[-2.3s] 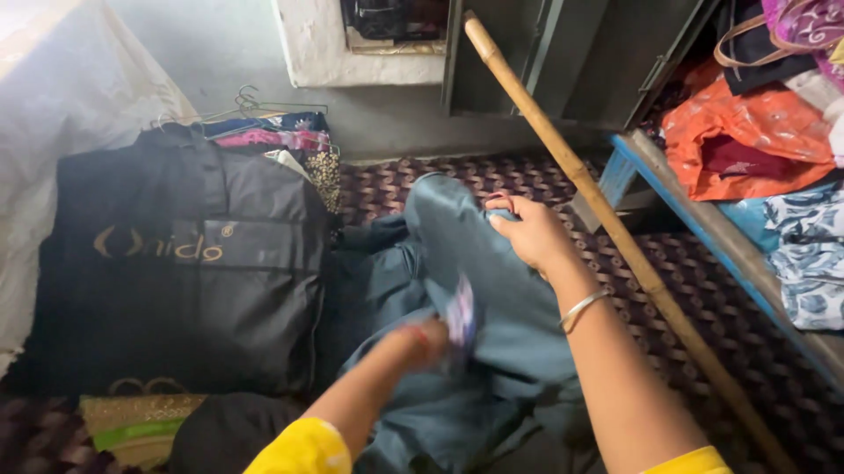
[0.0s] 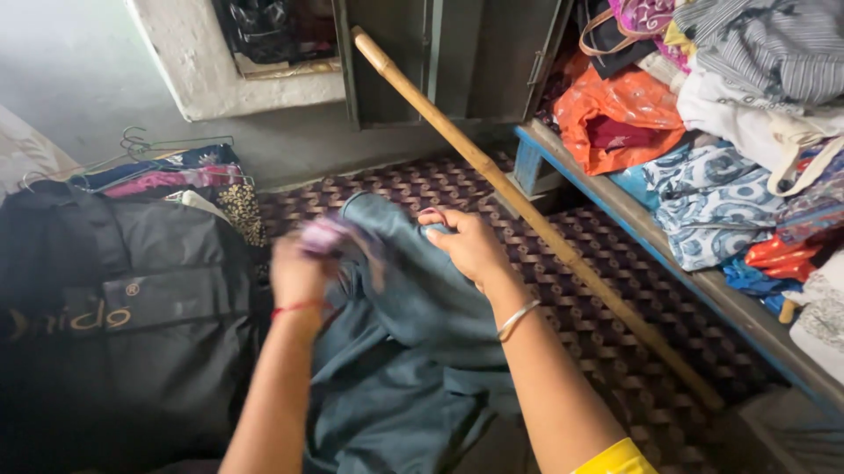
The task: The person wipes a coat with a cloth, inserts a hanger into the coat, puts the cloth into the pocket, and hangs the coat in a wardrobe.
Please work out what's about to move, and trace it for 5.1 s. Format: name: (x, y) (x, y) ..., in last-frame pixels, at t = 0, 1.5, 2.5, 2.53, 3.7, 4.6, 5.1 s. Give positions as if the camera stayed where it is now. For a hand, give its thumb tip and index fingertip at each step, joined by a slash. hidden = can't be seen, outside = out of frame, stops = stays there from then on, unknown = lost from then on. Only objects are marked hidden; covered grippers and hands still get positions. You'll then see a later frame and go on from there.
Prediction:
teal-grey suit coat: (402, 329) (411, 320) (407, 335) (406, 331) (408, 322) (393, 311) (400, 329)
pink and navy patterned cloth: (340, 244) (451, 348) (261, 174) (248, 170) (331, 240) (446, 360) (290, 290)
pink plastic hanger: (431, 213) (459, 215) (462, 212) (461, 211) (471, 218) (468, 203) (460, 216)
left hand: (322, 250)/(329, 249) (411, 326)/(418, 319) (270, 216)/(265, 192) (274, 218)/(269, 197) (334, 256)/(337, 233) (416, 374)/(420, 360) (329, 322)/(322, 313)
right hand: (428, 233)/(422, 220) (452, 234)/(448, 224) (455, 230)/(453, 225) (455, 229)/(454, 224) (468, 227)/(462, 222) (461, 219)/(459, 213) (454, 232)/(453, 226)

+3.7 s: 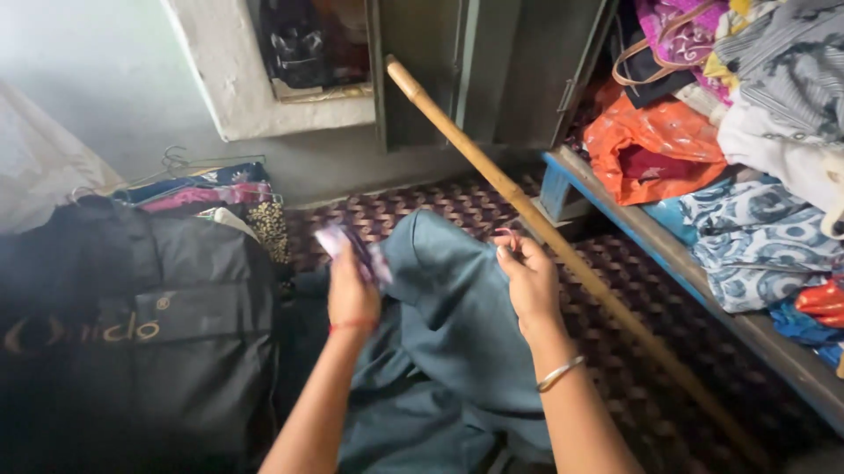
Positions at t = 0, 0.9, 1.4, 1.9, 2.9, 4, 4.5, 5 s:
teal-grey suit coat: (435, 342) (419, 330) (426, 350) (422, 360) (422, 357) (430, 341) (435, 353) (427, 342)
pink and navy patterned cloth: (356, 253) (465, 385) (306, 308) (225, 309) (232, 243) (320, 281) (368, 323) (348, 324)
pink plastic hanger: (505, 236) (502, 220) (494, 233) (484, 242) (482, 241) (490, 232) (491, 238) (491, 231)
left hand: (358, 269)/(362, 245) (437, 395)/(441, 381) (349, 337)/(342, 326) (294, 332)/(246, 306) (338, 268)/(285, 264) (367, 272)/(336, 283) (378, 320)/(348, 325) (367, 337)/(352, 337)
right hand: (501, 245)/(495, 239) (495, 237)/(492, 230) (487, 250)/(485, 244) (477, 260)/(475, 253) (476, 257)/(471, 249) (482, 251)/(478, 242) stops

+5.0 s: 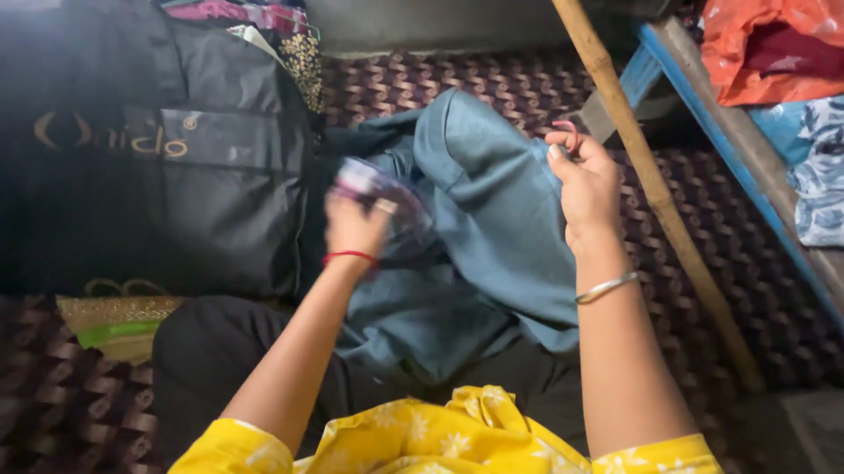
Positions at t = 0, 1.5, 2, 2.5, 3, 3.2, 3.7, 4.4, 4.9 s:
teal-grey suit coat: (459, 237) (459, 229) (472, 230) (471, 214) (478, 222) (477, 224) (472, 221) (475, 234) (483, 243)
pink and navy patterned cloth: (382, 198) (398, 241) stops
pink plastic hanger: (566, 129) (524, 166) (545, 153) (523, 91) (525, 85) (520, 88) (521, 56) (523, 90) (551, 120)
left hand: (393, 219)/(376, 216) (445, 84)/(412, 80) (438, 157)/(438, 129) (411, 101)/(411, 80) (419, 96)/(410, 76) (421, 96)/(414, 72) (419, 86)/(412, 60) (425, 108)/(421, 85) (436, 120)/(429, 96)
right hand: (550, 149)/(549, 140) (522, 174)/(499, 177) (548, 160)/(524, 168) (548, 187)/(558, 178) (608, 233)/(597, 231) (604, 232)/(587, 226) (581, 208)/(600, 204) (542, 134)/(552, 125) (533, 132)/(541, 118)

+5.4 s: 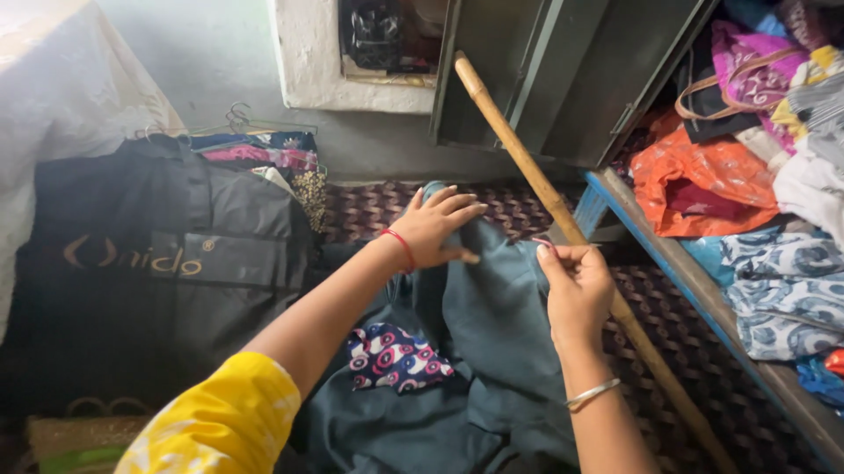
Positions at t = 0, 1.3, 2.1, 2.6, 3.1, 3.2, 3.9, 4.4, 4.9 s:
teal-grey suit coat: (475, 342) (431, 334) (463, 333) (450, 335) (456, 340) (441, 342) (446, 341) (445, 342) (440, 329)
pink and navy patterned cloth: (396, 358) (390, 346) (436, 343) (449, 389) (434, 334) (415, 367) (381, 336) (453, 420) outside
pink plastic hanger: (545, 245) (523, 282) (567, 279) (584, 287) (543, 280) (541, 281) (553, 280) (554, 279) (543, 278)
left hand: (465, 254)/(476, 208) (402, 360)/(397, 345) (429, 336)/(429, 316) (466, 394)/(466, 367) (450, 374)/(457, 342) (416, 386)/(418, 361) (362, 347)/(362, 321) (413, 449)/(429, 441) outside/(406, 473)
right hand: (541, 250)/(549, 252) (508, 296)/(526, 298) (553, 291)/(571, 294) (568, 298)/(587, 298) (529, 296)/(547, 298) (529, 296)/(547, 297) (540, 293)/(557, 295) (540, 293)/(557, 296) (531, 291)/(547, 293)

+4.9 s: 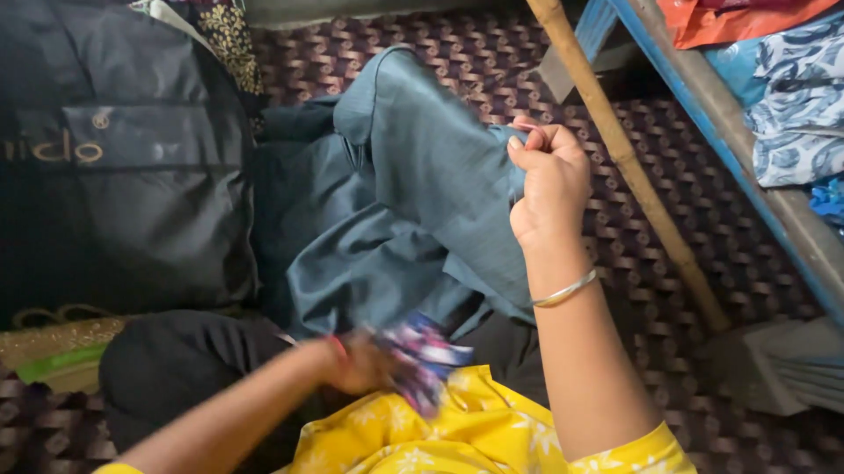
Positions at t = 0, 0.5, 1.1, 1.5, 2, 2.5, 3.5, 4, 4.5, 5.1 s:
teal-grey suit coat: (402, 204) (412, 222) (401, 217) (392, 221) (415, 209) (474, 131) (420, 103) outside outside outside
pink and navy patterned cloth: (422, 358) (365, 251) (377, 238) outside (371, 204) (344, 168) outside hidden hidden hidden
pink plastic hanger: (525, 128) (522, 139) (518, 131) (511, 130) (510, 75) outside hidden hidden hidden hidden
left hand: (379, 350)/(392, 344) (345, 269)/(346, 242) (362, 256)/(368, 229) (253, 90)/(233, 46) (338, 220)/(342, 211) (308, 154)/(317, 157) unknown
right hand: (510, 147)/(529, 147) (503, 156)/(522, 154) (504, 154)/(523, 153) (502, 150)/(520, 149) (492, 99)/(504, 80) outside unknown

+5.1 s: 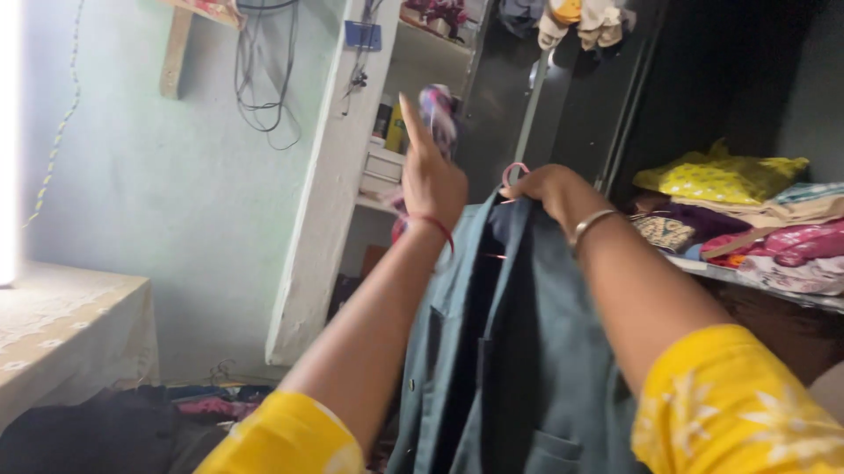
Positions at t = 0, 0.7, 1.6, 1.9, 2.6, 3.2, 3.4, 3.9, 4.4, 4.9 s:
teal-grey suit coat: (521, 349) (491, 347) (455, 333) (450, 336) (468, 333) (480, 356) (476, 381) (466, 397) (454, 396) (473, 382)
pink and navy patterned cloth: (435, 125) (429, 188) (375, 376) (374, 263) (323, 243) (327, 299) (423, 250) (375, 316) outside outside
pink plastic hanger: (514, 172) (498, 171) (484, 171) (467, 179) (487, 164) (494, 181) hidden hidden hidden (500, 188)
left hand: (443, 168)/(417, 108) (450, 253)/(450, 224) (382, 364)/(382, 349) (370, 247)/(363, 241) (345, 276)/(337, 244) (363, 317)/(361, 310) (437, 313)/(445, 300) (384, 318)/(385, 309) (363, 458)/(366, 444) outside
right hand: (505, 190)/(512, 198) (488, 187)/(495, 189) (482, 183)/(488, 190) (461, 201)/(475, 196) (482, 185)/(495, 182) (492, 202)/(504, 199) (489, 212)/(499, 208) (487, 223)/(495, 220) (485, 219)/(492, 217) (495, 208)/(498, 209)

